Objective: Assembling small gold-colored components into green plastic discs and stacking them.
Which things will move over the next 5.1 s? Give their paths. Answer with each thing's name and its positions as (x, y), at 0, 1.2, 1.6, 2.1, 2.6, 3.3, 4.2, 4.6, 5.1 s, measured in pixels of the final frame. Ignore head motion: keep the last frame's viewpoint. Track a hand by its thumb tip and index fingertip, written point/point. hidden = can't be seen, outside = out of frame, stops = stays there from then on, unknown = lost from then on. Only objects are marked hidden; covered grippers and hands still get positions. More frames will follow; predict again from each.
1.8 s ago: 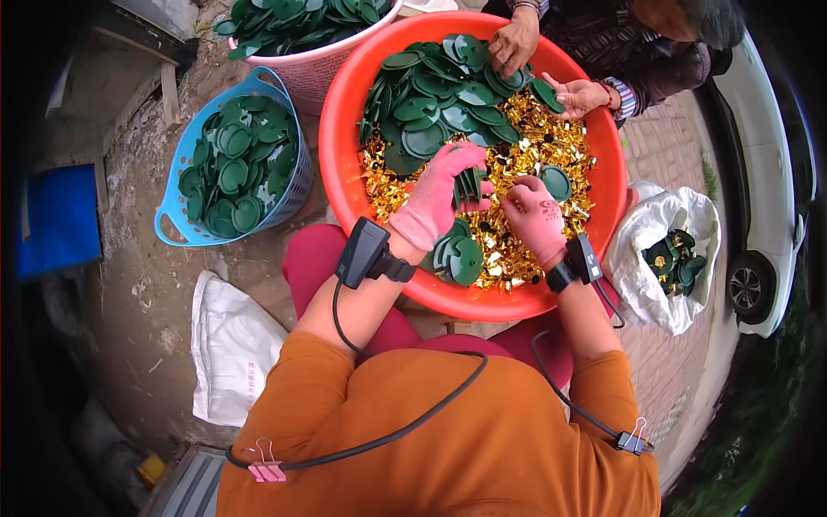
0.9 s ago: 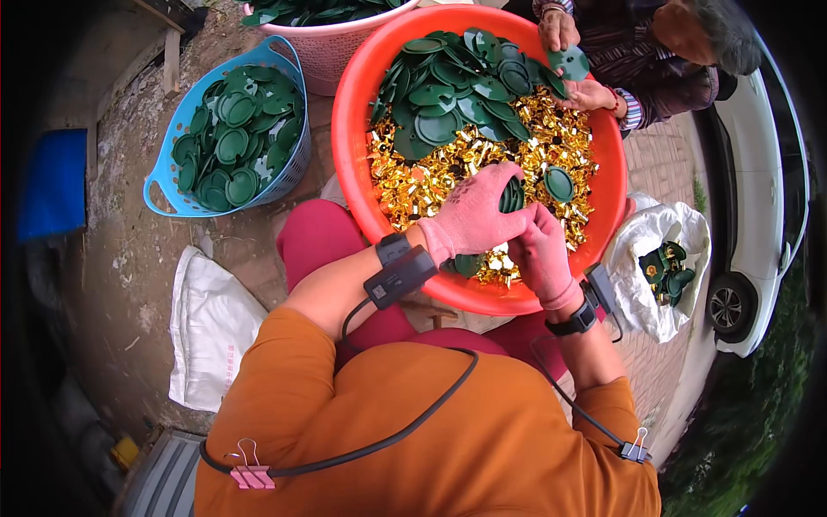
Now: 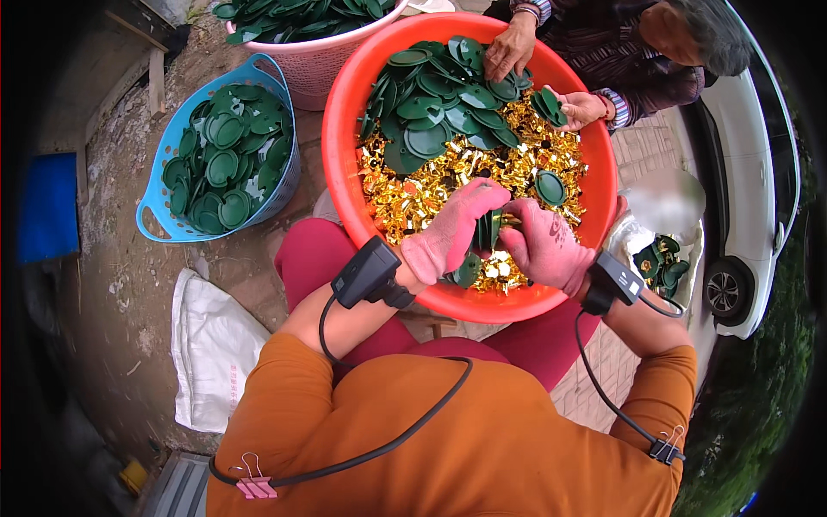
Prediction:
stack of green plastic discs: (487, 230) (474, 203) (463, 202) (492, 240) (495, 231) (492, 230) (502, 207) (485, 235) (465, 193)
small gold component: hidden hidden (494, 214) (518, 228) (547, 221) (534, 213) (522, 203) (533, 224) (492, 210)
left hand: (500, 192)/(511, 204) (480, 168)/(491, 160) (471, 162)/(479, 160) (507, 206)/(519, 215) (510, 192)/(516, 191) (501, 190)/(514, 199) (521, 211)/(520, 204) (500, 194)/(515, 216) (487, 202)/(491, 179)
right hand: (503, 234)/(506, 213) (684, 267)/(683, 246) (495, 222)/(505, 210) (511, 235)/(519, 210) (542, 233)/(548, 207) (533, 229)/(537, 205) (511, 230)/(508, 221) (531, 234)/(536, 208) (476, 215)/(475, 203)

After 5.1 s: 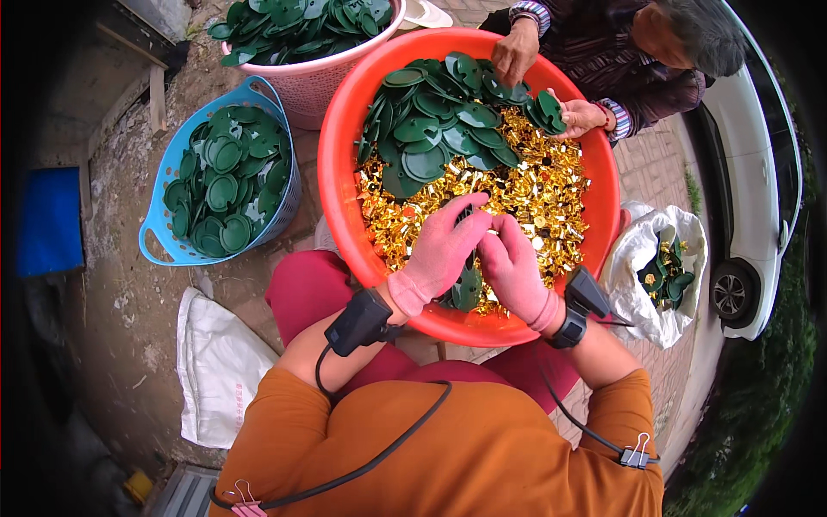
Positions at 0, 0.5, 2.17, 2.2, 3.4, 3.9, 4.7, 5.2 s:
stack of green plastic discs: (465, 217) (471, 223) (483, 246) (482, 246) (470, 215) (438, 220) (469, 261) (503, 243)
small pile of green plastic discs: (463, 288) (463, 288) (463, 288) (463, 288) (463, 288) (463, 288) (513, 265) (507, 247)
left hand: (487, 226)/(491, 201) (472, 178)/(510, 194) (497, 202)/(525, 232) (499, 200)/(529, 232) (489, 218)/(492, 207) (446, 165)/(458, 168) (490, 219)/(493, 224) (514, 227)/(532, 208)
right hand: (477, 238)/(475, 226) (680, 270)/(661, 255) (509, 254)/(501, 230) (512, 252)/(502, 231) (477, 236)/(472, 228) (620, 273)/(616, 256) (486, 283)/(509, 229) (478, 263)/(522, 186)

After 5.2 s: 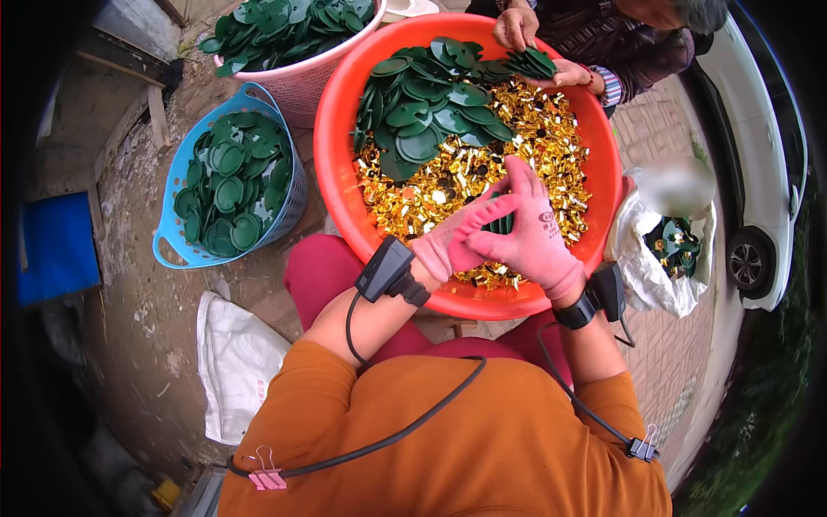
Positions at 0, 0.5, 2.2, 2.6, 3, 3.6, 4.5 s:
stack of green plastic discs: (499, 217) (455, 189) (481, 207) (482, 207) (484, 195) (485, 228) (457, 203)
small gold component: hidden hidden (516, 199) (516, 192) (506, 182) (510, 224) hidden
left hand: (508, 199)/(526, 180) (452, 155)/(456, 145) (485, 165)/(511, 175) (482, 168)/(510, 176) (499, 186)/(503, 174) (493, 189)/(519, 210) (462, 164)/(467, 168)
right hand: (476, 239)/(512, 159) (512, 180)/(512, 164) (520, 206)/(511, 170) (514, 212)/(508, 179) (505, 205)/(502, 193) (518, 240)/(510, 207) (651, 246)/(631, 229)

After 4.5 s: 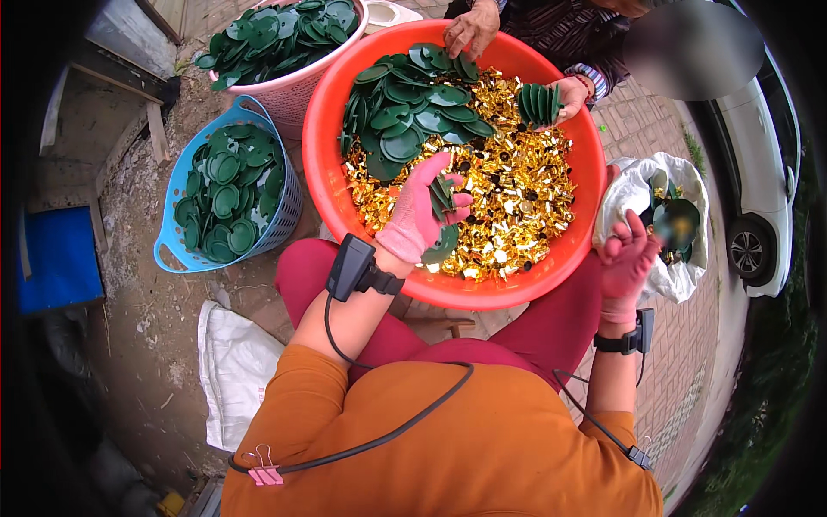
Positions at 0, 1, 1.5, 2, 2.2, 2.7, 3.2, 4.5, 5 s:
stack of green plastic discs: (441, 198) (444, 196) (463, 209) (461, 218) (463, 223) (459, 220) (463, 207) (443, 200) (458, 210)
small gold component: hidden (500, 199) (483, 199) (486, 213) (486, 217) (476, 208) hidden hidden hidden
left hand: (443, 159)/(449, 165) (443, 156)/(450, 156) (468, 172)/(476, 170) (469, 177)/(491, 190) (473, 183)/(492, 204) (466, 185)/(484, 184) (474, 189)/(482, 179) (443, 152)/(455, 159) (462, 163)/(471, 168)
right hand: (638, 228)/(617, 213) (493, 211)/(493, 204) (488, 214)/(483, 187) (487, 223)/(485, 191) (490, 230)/(486, 200) (478, 219)/(477, 194) (482, 197)/(477, 221) (522, 216)/(523, 203) (512, 217)/(518, 219)

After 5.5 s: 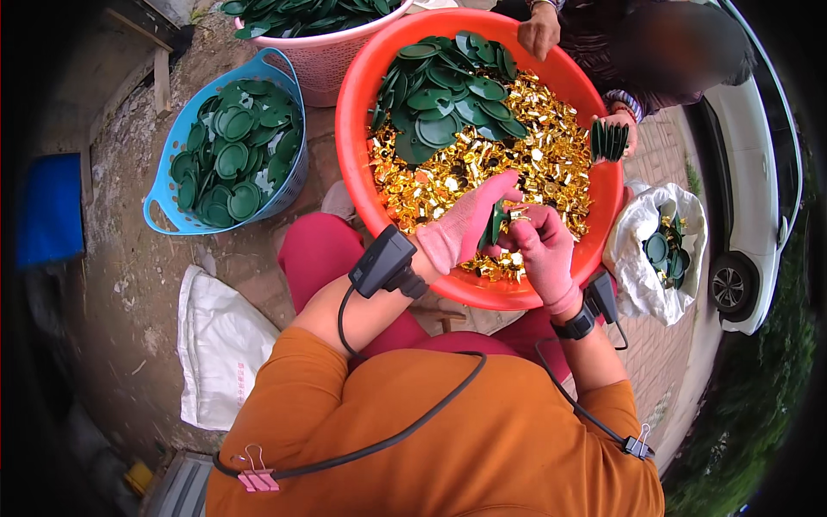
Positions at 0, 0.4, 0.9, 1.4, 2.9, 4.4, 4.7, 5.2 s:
stack of green plastic discs: (492, 226) (496, 225) (489, 225) (486, 207) (477, 182) (418, 162) (476, 191) (503, 256)
left hand: (510, 178)/(523, 205) (513, 182)/(520, 184) (512, 189)/(523, 209) (503, 161)/(507, 178) (464, 145)/(487, 151) (408, 146)/(428, 114) (493, 180)/(488, 149) (518, 264)/(518, 245)
right hand: (518, 223)/(521, 228) (511, 210)/(517, 221) (508, 223)/(499, 208) (660, 244)/(641, 231) (459, 205)/(496, 147) (450, 211)/(476, 166) (473, 231)/(497, 185) (526, 252)/(523, 234)

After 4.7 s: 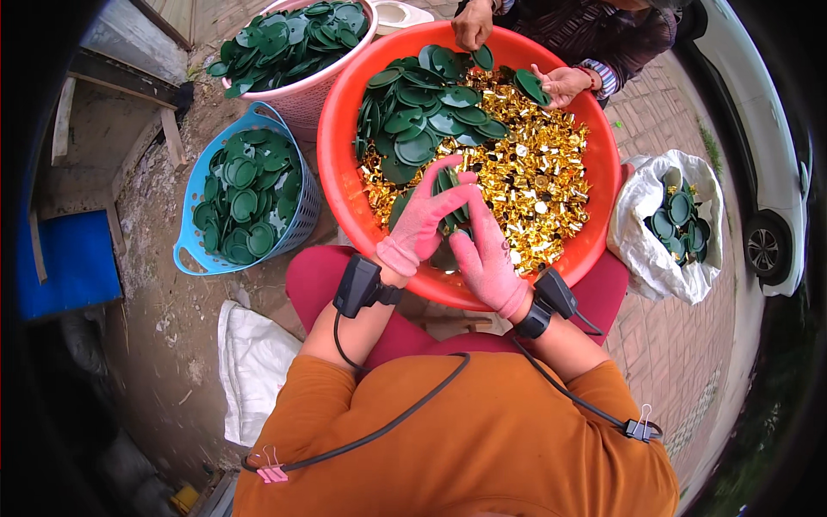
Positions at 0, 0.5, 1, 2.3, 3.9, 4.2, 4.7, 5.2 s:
stack of green plastic discs: (451, 200) (495, 258) (445, 214) (505, 202) (483, 209) (474, 206) (470, 202) (483, 219)
left hand: (463, 187)/(459, 158) (507, 264)/(510, 244) (456, 238)/(442, 206) (522, 217)/(519, 191) (505, 192)/(502, 191) (495, 180)/(495, 179) (486, 172)/(488, 171) (504, 188)/(500, 193)
right hand: (454, 239)/(471, 191) (523, 250)/(518, 232) (511, 245)/(511, 229) (516, 211)/(519, 229) (493, 254)/(483, 242) (488, 254)/(484, 233) (478, 258)/(490, 243) (513, 235)/(522, 220)

